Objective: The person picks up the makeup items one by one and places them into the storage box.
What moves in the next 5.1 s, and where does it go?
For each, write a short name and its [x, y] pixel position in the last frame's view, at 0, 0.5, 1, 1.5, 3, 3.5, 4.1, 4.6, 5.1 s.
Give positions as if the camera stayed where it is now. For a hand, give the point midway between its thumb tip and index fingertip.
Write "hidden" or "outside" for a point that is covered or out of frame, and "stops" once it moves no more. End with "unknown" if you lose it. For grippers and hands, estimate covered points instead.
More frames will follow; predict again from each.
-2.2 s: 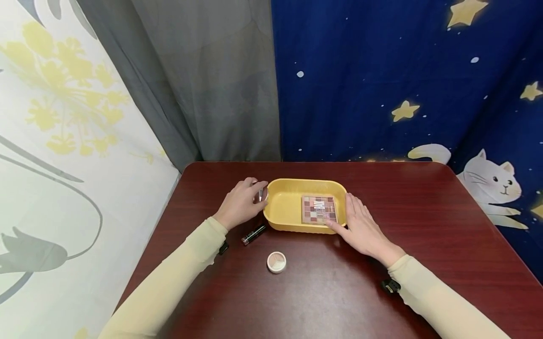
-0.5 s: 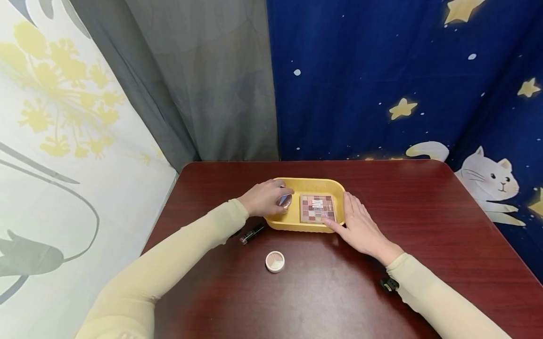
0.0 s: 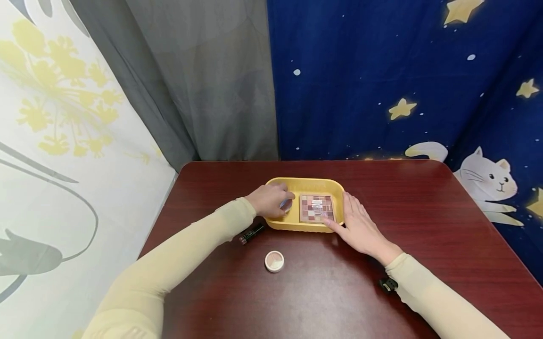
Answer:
left hand: [281, 210] [281, 211] [280, 211] [283, 209] [289, 203] [288, 205] [288, 211] [282, 221] [283, 240]

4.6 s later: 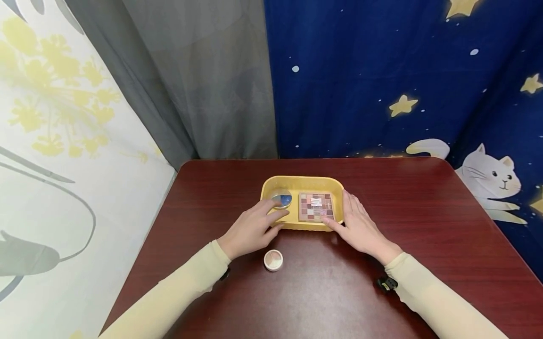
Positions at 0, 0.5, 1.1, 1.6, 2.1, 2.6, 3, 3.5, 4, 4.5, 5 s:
small round white makeup jar: [273, 260] [273, 260] [273, 260] [275, 262] [276, 262] [277, 255] [273, 242] [275, 222] [277, 211] [280, 206] [282, 210]
left hand: [281, 221] [282, 240] [278, 255] [279, 263] [276, 265] [277, 258] [275, 243] [277, 224] [280, 212] stops

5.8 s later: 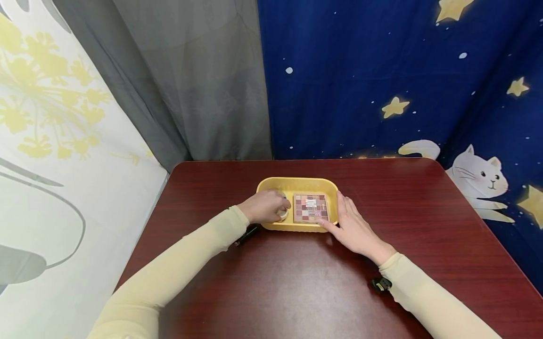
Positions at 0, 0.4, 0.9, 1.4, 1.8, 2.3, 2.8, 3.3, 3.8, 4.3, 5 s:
left hand: [278, 216] [281, 217] [284, 217] [286, 217] [286, 217] [285, 211] [283, 207] [279, 207] [270, 208] [253, 208] [249, 230]

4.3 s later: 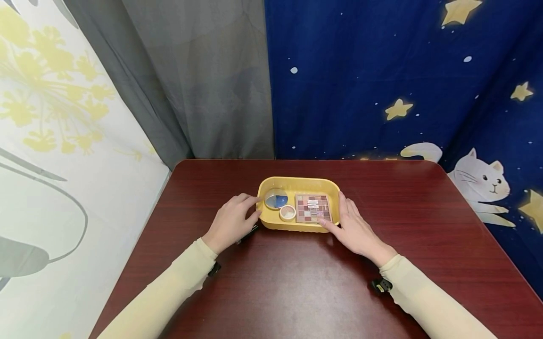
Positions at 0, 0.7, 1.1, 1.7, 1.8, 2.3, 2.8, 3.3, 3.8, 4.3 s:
black lipstick tube: [249, 234] [249, 234] [250, 231] [249, 230] [248, 229] [244, 221] [245, 210] [254, 201] [273, 202] [285, 212]
left hand: [255, 206] [250, 228] [250, 233] [245, 233] [244, 232] [241, 223] [242, 212] [252, 202] [272, 202] [280, 216]

